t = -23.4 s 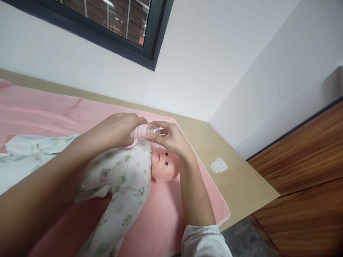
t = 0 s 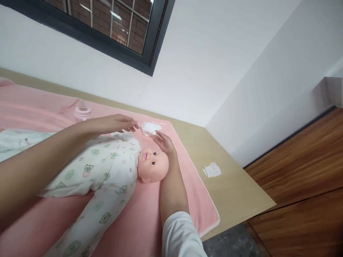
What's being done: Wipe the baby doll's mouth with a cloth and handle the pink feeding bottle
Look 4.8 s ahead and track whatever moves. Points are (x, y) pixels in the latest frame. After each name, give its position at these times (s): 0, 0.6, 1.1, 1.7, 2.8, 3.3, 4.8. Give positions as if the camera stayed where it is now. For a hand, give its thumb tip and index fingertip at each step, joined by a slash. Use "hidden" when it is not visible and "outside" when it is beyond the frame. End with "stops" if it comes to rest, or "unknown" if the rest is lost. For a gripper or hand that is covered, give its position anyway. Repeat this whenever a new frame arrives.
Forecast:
white wiping cloth: (152, 128) (148, 128) (118, 135) (128, 127) (134, 159) (137, 157) (139, 151)
left hand: (139, 123)/(138, 129) (128, 122)/(133, 117) (122, 139)/(120, 138) (126, 128)/(128, 130) (137, 156)/(128, 153) (136, 156)/(129, 155) (138, 150)/(131, 152)
right hand: (160, 132)/(158, 131) (155, 125)/(152, 120) (133, 127)/(125, 125) (132, 126)/(129, 103) (152, 139)/(153, 134) (155, 137)/(154, 134) (156, 137)/(155, 134)

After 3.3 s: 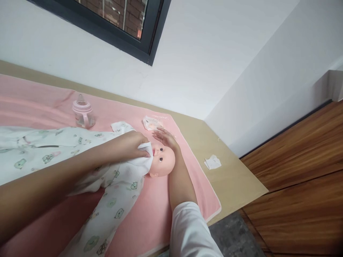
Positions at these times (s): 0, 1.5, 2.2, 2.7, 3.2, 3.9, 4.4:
white wiping cloth: (145, 153) (146, 148) stops
left hand: (144, 152)/(137, 151) (145, 146)/(139, 148) (145, 144)/(144, 147) (139, 142)/(145, 147) (139, 145)/(146, 152) (136, 148)/(140, 153) (136, 146)/(146, 152)

